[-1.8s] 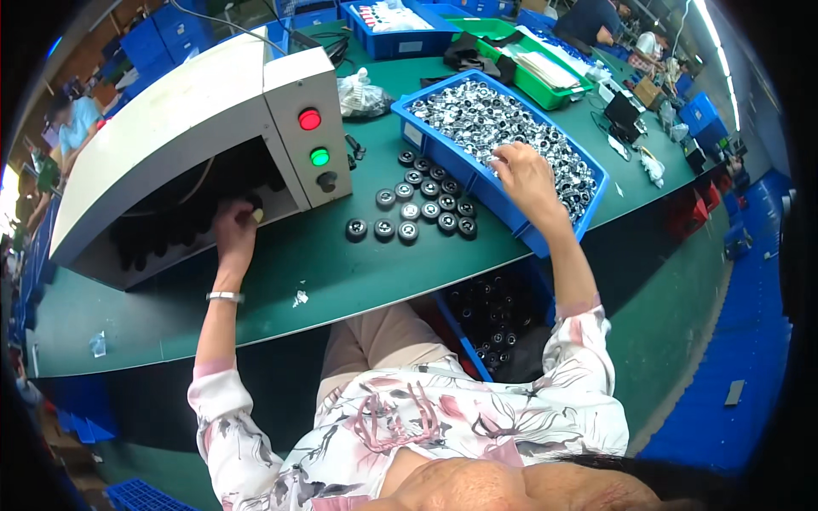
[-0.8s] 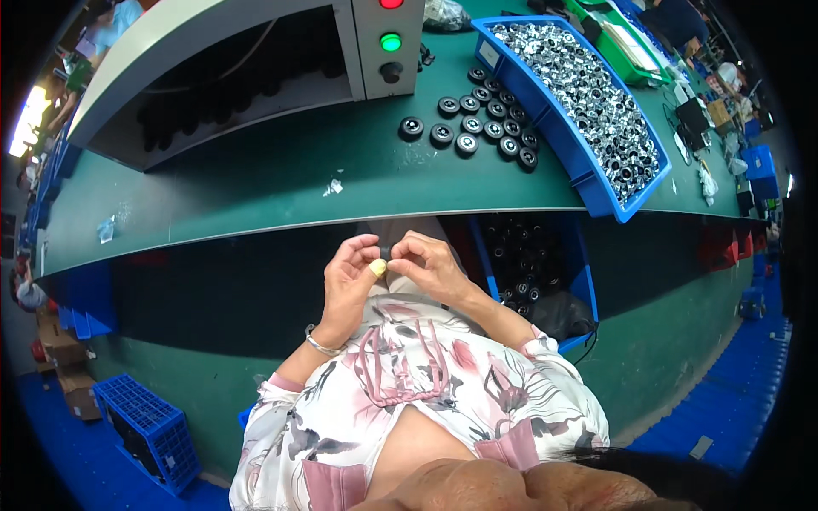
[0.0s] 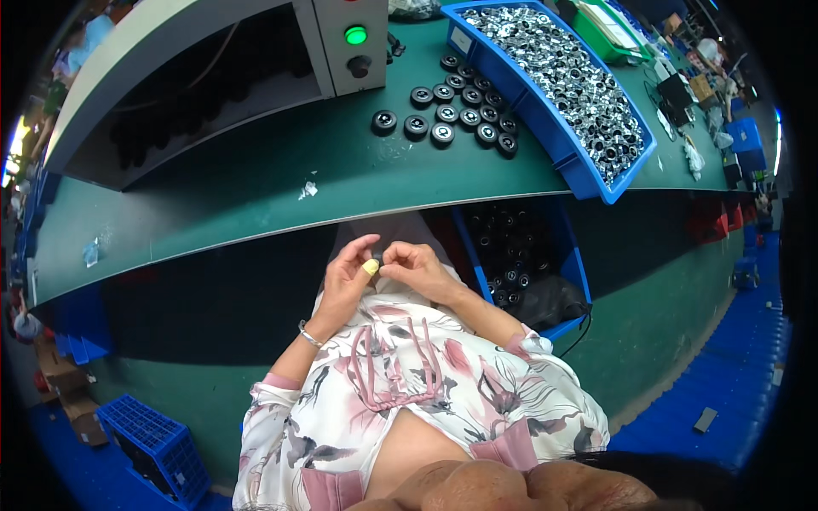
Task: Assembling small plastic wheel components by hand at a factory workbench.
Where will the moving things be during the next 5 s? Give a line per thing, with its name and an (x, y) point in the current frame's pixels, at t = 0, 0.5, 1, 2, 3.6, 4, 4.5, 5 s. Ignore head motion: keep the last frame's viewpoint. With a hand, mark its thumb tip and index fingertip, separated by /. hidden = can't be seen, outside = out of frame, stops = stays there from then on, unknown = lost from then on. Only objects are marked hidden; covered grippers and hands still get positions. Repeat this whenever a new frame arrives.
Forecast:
black rubber tire: (377, 258) (381, 254) (387, 251) (381, 251) (386, 246) (401, 252) stops
chrome wheel hub: hidden hidden hidden hidden (497, 129) (406, 252) (398, 253) (399, 252)
left hand: (375, 265)/(377, 243) (373, 257)/(376, 250) (385, 260)/(387, 255) (378, 257)/(382, 256) (378, 248)/(392, 245) (395, 254)/(402, 251) (389, 251)/(398, 249) (385, 247)/(399, 249)
right hand: (385, 270)/(386, 270) (390, 252)/(391, 257) (392, 253)/(388, 257) (387, 258)/(386, 259) (515, 130)/(507, 120) (420, 252)/(414, 244) (405, 254)/(407, 245) (404, 260)/(400, 243)

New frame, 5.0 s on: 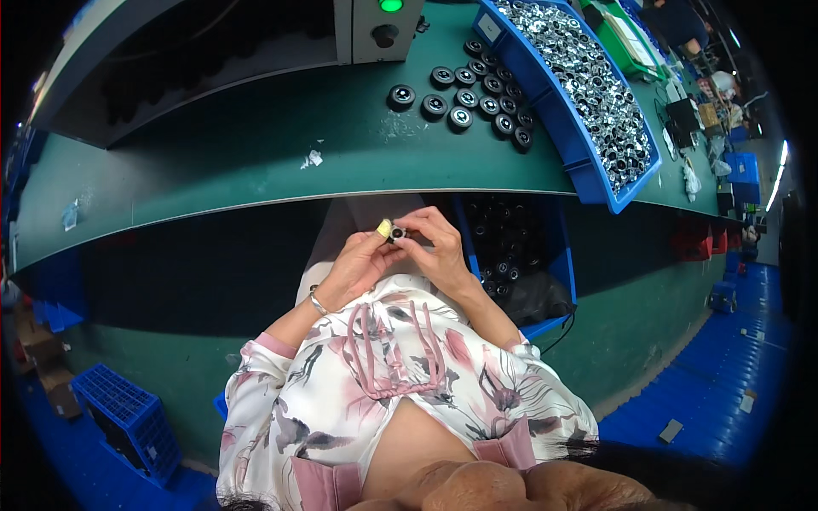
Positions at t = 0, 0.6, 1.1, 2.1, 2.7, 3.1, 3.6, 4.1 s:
black rubber tire: (396, 233) (392, 235) (397, 233) (378, 225) (377, 219) (384, 222) stops
left hand: (383, 226)/(398, 230) (397, 237)/(398, 229) (394, 240)/(397, 231) (382, 227)/(381, 219) (371, 222)/(373, 222) (389, 229)/(391, 220) (385, 230)/(385, 226) (379, 221)/(389, 222)
right hand: (403, 242)/(401, 224) (403, 244)/(408, 230) (406, 241)/(407, 227) (387, 235)/(388, 223) (384, 228)/(385, 219) (395, 231)/(394, 218) (395, 236)/(397, 222) (403, 223)/(395, 225)

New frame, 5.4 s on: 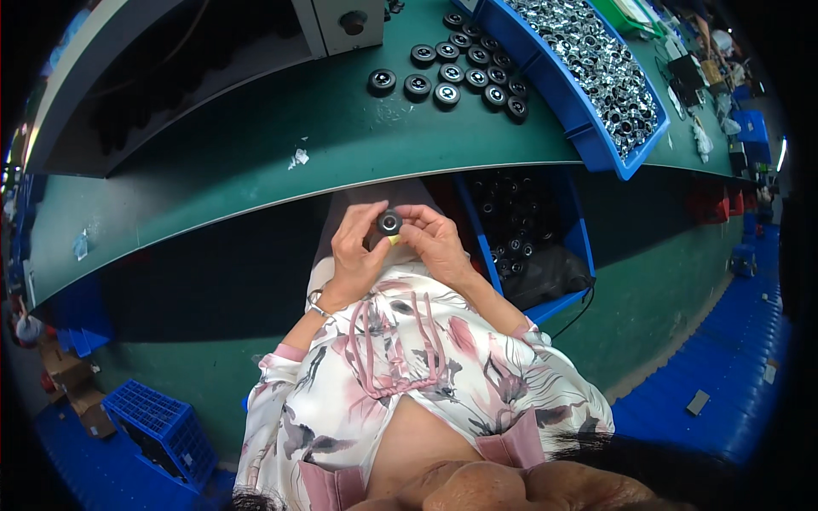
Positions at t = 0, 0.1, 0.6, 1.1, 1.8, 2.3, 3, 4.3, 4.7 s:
black rubber tire: (390, 222) (390, 220) (390, 220) (391, 221) (389, 144) (388, 85) stops
chrome wheel hub: (390, 222) (390, 220) (390, 221) (390, 221) (388, 143) (387, 84) (392, 79) stops
black rubber tire: hidden hidden hidden hidden hidden hidden (354, 215) (369, 228) (366, 219)
left hand: (389, 235)/(385, 205) (393, 233)/(387, 206) (380, 221)/(388, 220) (379, 221)/(387, 204) (306, 167)/(312, 150) (243, 54)/(242, 45) (351, 224)/(356, 222) (368, 227)/(367, 230) (363, 225)/(371, 229)
right hand: (403, 229)/(396, 212) (402, 229)/(396, 211) (397, 231)/(393, 219) (397, 235)/(391, 205) (360, 108)/(352, 89) (402, 109)/(397, 82) (364, 230)/(373, 222) (379, 237)/(386, 232) (378, 230)/(379, 225)

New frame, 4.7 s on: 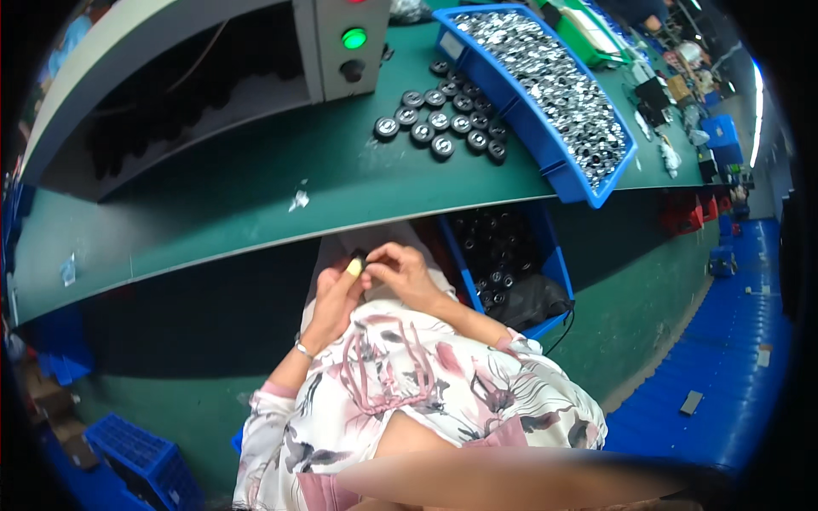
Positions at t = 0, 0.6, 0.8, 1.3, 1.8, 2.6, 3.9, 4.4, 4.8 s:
black rubber tire: (359, 258) (362, 268) (356, 256) (363, 253) (370, 256) (369, 261) (372, 269) (372, 262) (388, 258)
left hand: (356, 264)/(364, 268) (360, 266)/(367, 267) (356, 260)/(359, 253) (359, 260)/(358, 245) (363, 266)/(365, 260) (365, 267)/(366, 263) (367, 277)/(367, 267) (368, 262)/(376, 271) (380, 257)/(388, 258)
right hand: (371, 269)/(371, 264) (374, 271)/(374, 264) (371, 264)/(371, 259) (379, 255)/(372, 260) (376, 257)/(370, 263) (376, 268)/(371, 267) (387, 271)/(384, 264) (539, 92)/(530, 80) (546, 95)/(540, 78)

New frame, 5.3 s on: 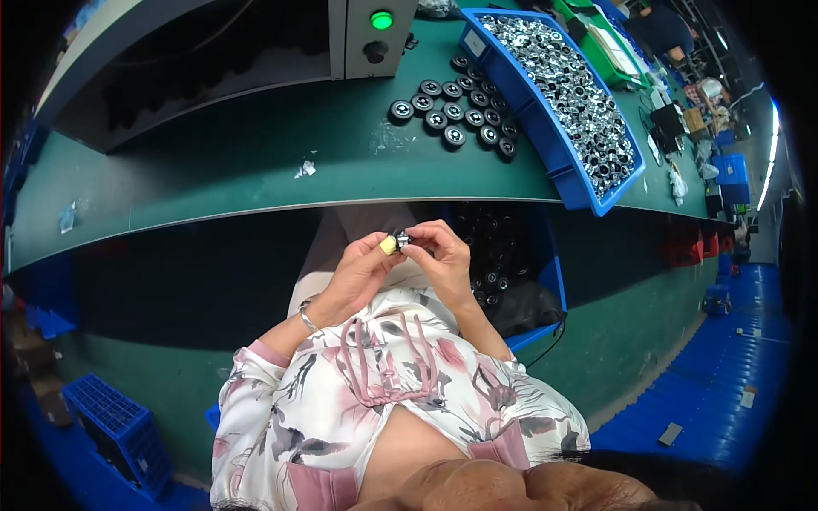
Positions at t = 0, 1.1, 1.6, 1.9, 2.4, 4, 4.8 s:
black rubber tire: (396, 240) (380, 240) (372, 238) (372, 239) (375, 239) (388, 245) (384, 249)
chrome wheel hub: (403, 239) hidden (373, 241) (374, 241) (377, 238) (388, 243) hidden
left hand: (390, 237)/(401, 237) (383, 246)/(383, 240) (373, 238)/(369, 233) (375, 236)/(366, 232) (367, 235)/(373, 233) (386, 248)/(391, 239) (383, 246)/(389, 242)
right hand: (407, 248)/(409, 231) (391, 250)/(391, 235) (375, 249)/(381, 233) (374, 248)/(379, 233) (377, 254)/(381, 218) (385, 249)/(388, 227) (387, 257)/(382, 234)

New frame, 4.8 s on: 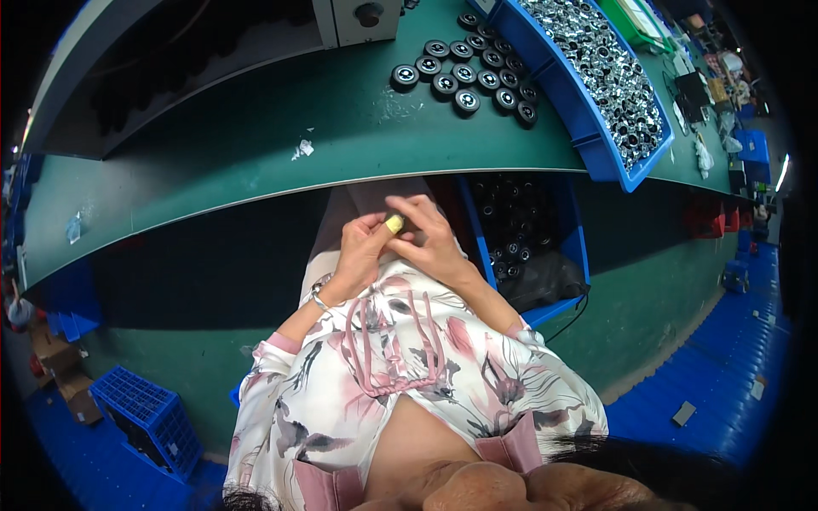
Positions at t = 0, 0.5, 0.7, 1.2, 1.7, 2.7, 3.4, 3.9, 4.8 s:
black rubber tire: (397, 224) (391, 222) (394, 220) (394, 222) (410, 213) (393, 82) (404, 81) stops
chrome wheel hub: hidden hidden hidden (395, 223) (410, 212) hidden (404, 79) stops
black rubber tire: hidden hidden hidden hidden hidden (230, 84) (315, 90) (360, 208) (372, 219)
left hand: (396, 221)/(403, 216) (391, 225)/(394, 217) (393, 225)/(396, 216) (392, 226)/(395, 219) (394, 228)/(401, 217) (239, 85)/(237, 67) (308, 103)/(310, 97) (354, 217)/(355, 197) (362, 227)/(362, 218)
right hand: (401, 233)/(394, 209) (406, 220)/(405, 217) (407, 218)/(402, 212) (407, 218)/(398, 211) (405, 232)/(408, 198) (397, 98)/(398, 69) (397, 135)/(389, 109) (367, 220)/(379, 215) (382, 226)/(385, 220)

